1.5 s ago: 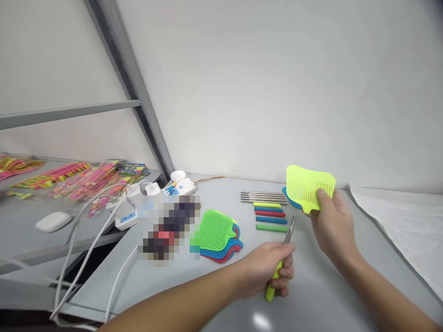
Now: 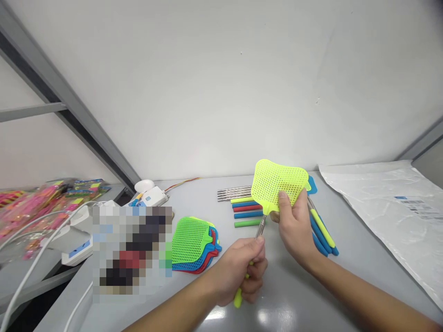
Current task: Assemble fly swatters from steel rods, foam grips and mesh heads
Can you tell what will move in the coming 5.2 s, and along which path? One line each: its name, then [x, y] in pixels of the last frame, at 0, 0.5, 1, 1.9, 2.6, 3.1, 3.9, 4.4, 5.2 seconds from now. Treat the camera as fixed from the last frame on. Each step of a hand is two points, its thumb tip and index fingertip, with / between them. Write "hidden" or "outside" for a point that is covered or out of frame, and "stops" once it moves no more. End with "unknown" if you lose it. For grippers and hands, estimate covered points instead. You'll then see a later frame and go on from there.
yellow mesh swatter head: [278, 184] [279, 183] [275, 183] [275, 182] [271, 181] [272, 188] [280, 183] [307, 144] [360, 117]
steel rod with yellow foam grip: [253, 259] [249, 255] [250, 258] [248, 256] [247, 251] [243, 259] [241, 265] [245, 264] [264, 241]
left hand: [263, 237]/[255, 260] [261, 236]/[253, 260] [260, 236]/[251, 261] [253, 230]/[251, 260] [250, 224]/[261, 243] [252, 225]/[256, 246] [253, 226]/[256, 251] [259, 233]/[260, 257] [262, 237]/[261, 264]
right hand: [283, 193]/[281, 185] [282, 193]/[281, 189] [282, 193]/[281, 200] [267, 200]/[260, 214] [258, 204]/[255, 217] [258, 209]/[257, 221] [263, 205]/[257, 216] [270, 201]/[263, 209] [302, 178]/[294, 192]

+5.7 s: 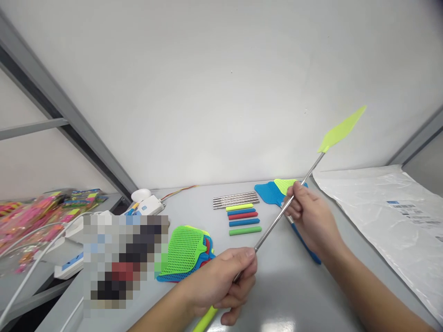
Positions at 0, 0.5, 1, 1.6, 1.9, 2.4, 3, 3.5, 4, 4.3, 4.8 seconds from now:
yellow mesh swatter head: [343, 129] [359, 109] [355, 92] [391, 78] [417, 65] [403, 76] hidden hidden hidden hidden outside
steel rod with yellow foam grip: [256, 249] [256, 245] [253, 237] [270, 226] [273, 224] [279, 212] [294, 210] [295, 205] [298, 204] [298, 206] [298, 208]
left hand: [252, 247]/[248, 274] [249, 244]/[246, 272] [245, 239]/[241, 267] [248, 247]/[239, 272] [248, 246]/[238, 272] [245, 243]/[237, 270] [236, 241]/[235, 266] [236, 233]/[234, 255] stops
right hand: [291, 186]/[283, 198] [292, 186]/[285, 202] [258, 216]/[256, 229] [286, 194]/[279, 203] [295, 189]/[287, 202] [262, 217]/[259, 231] [308, 187]/[303, 200] [285, 202]/[278, 213] [314, 182]/[299, 199] [282, 203]/[262, 207] [343, 172]/[318, 174]

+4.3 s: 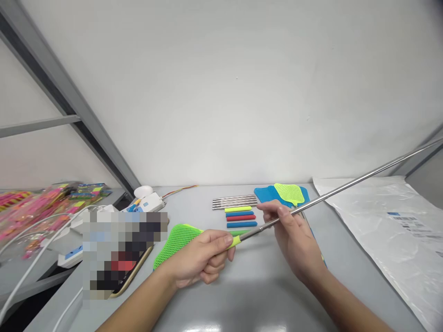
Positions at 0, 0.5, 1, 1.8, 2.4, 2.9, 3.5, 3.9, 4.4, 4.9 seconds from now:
yellow mesh swatter head: hidden outside [428, 146] [361, 174] [310, 187] [298, 190] [280, 183] [291, 160] [281, 176] [274, 187]
steel rod with yellow foam grip: [294, 212] [295, 214] [281, 221] [256, 231] [242, 235] [237, 234] [243, 237] [304, 227] [302, 223] [289, 213]
left hand: [232, 236]/[228, 257] [233, 236]/[229, 256] [232, 235]/[228, 257] [232, 236]/[229, 260] [232, 235]/[231, 257] [228, 232]/[227, 253] [240, 239]/[246, 255] [252, 257]/[256, 245] [243, 242]/[243, 235] [238, 234]/[235, 239]
right hand: [279, 208]/[259, 211] [340, 181]/[316, 182] [272, 212]/[248, 206] [302, 194]/[278, 185] [290, 202]/[257, 197] [299, 192]/[298, 177] [252, 221]/[247, 216] [296, 211]/[287, 206] [297, 212]/[298, 214] [293, 217]/[292, 221]

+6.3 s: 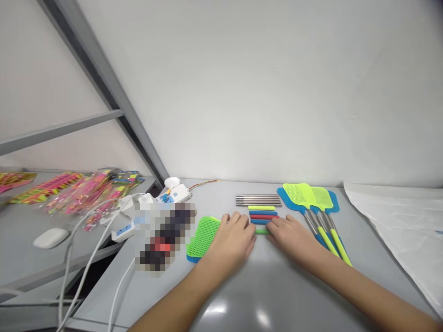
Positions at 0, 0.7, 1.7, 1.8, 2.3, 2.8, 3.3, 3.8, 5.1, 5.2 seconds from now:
green foam grip: [262, 231] [265, 252] [276, 262] [277, 263] [275, 267] [276, 260] [276, 261] [280, 257] [284, 245] [284, 249]
steel telescopic rod: hidden [252, 195] [300, 197] [303, 222] [309, 263] [296, 265] [289, 263] [301, 247] [302, 234] [302, 236]
left hand: [256, 237]/[255, 237] [280, 257]/[275, 257] [290, 271]/[289, 269] [289, 270]/[288, 268] [290, 272]/[289, 273] [289, 266]/[290, 265] [289, 268]/[290, 262] [289, 272]/[281, 271] [278, 258]/[270, 271] [280, 259]/[271, 272]
right hand: [272, 231]/[274, 236] [250, 192]/[250, 197] [353, 134]/[334, 166] [365, 153]/[351, 196] [334, 202]/[338, 244] [303, 222]/[304, 254] [299, 225]/[297, 254] [337, 206]/[324, 236] [328, 192]/[322, 219] [327, 192]/[322, 220]

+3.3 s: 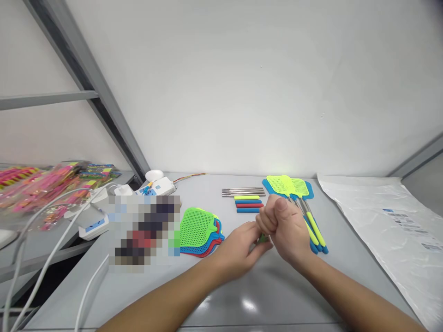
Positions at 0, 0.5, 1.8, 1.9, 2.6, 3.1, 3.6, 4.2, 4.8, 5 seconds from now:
green foam grip: [260, 241] [264, 238] [267, 226] [267, 229] [273, 224] [277, 232] [256, 256] [237, 282] [240, 282] [243, 273]
steel telescopic rod: [270, 231] [281, 219] [282, 210] [282, 212] [292, 207] [292, 210] [264, 226] [249, 237] [258, 241] [256, 232]
green mesh swatter head: [196, 227] [196, 227] [196, 227] [196, 227] [196, 227] [196, 227] [196, 227] [193, 232] [243, 170] [273, 174]
left hand: [271, 244]/[272, 240] [272, 249]/[264, 250] [262, 237]/[255, 251] [263, 238]/[256, 252] [267, 241]/[253, 247] [269, 253]/[256, 264] [268, 231]/[269, 246] [249, 225]/[244, 274] [259, 241]/[256, 285] [258, 229]/[258, 272]
right hand: [279, 195]/[278, 224] [308, 178]/[300, 207] [302, 171]/[298, 195] [302, 171]/[298, 195] [312, 172]/[308, 193] [315, 172]/[304, 191] [266, 194]/[255, 210] [199, 224]/[210, 216] [254, 174]/[253, 179] [281, 185]/[280, 181]

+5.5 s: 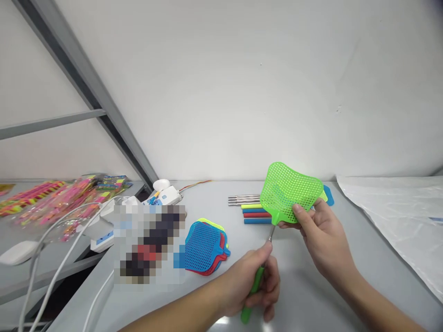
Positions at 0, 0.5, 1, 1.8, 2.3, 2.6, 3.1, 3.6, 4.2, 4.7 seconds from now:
green foam grip: [253, 291] [252, 292] [247, 295] [238, 282] [232, 286] [236, 286] [243, 293] [247, 297] [240, 308] [231, 319]
steel telescopic rod: [267, 247] [267, 248] [266, 246] [260, 246] [255, 249] [258, 254] [264, 254] [269, 252] [263, 262] [274, 248]
green mesh swatter head: [289, 193] [289, 195] [285, 195] [289, 191] [286, 196] [294, 199] [293, 201] [297, 202] [291, 208] [311, 196]
left hand: [268, 241]/[270, 286] [269, 241]/[270, 287] [266, 240]/[268, 274] [263, 233]/[265, 257] [259, 233]/[261, 256] [265, 238]/[269, 262] [269, 241]/[273, 265] [274, 246]/[275, 264] [270, 240]/[279, 264] [281, 239]/[279, 261]
right hand: [295, 207]/[293, 197] [294, 205]/[294, 199] [290, 206]/[289, 201] [293, 206]/[288, 207] [288, 212]/[282, 214] [282, 220]/[277, 231] [277, 222]/[282, 242] [281, 219]/[294, 239] [275, 225]/[286, 247] [292, 211]/[308, 230]

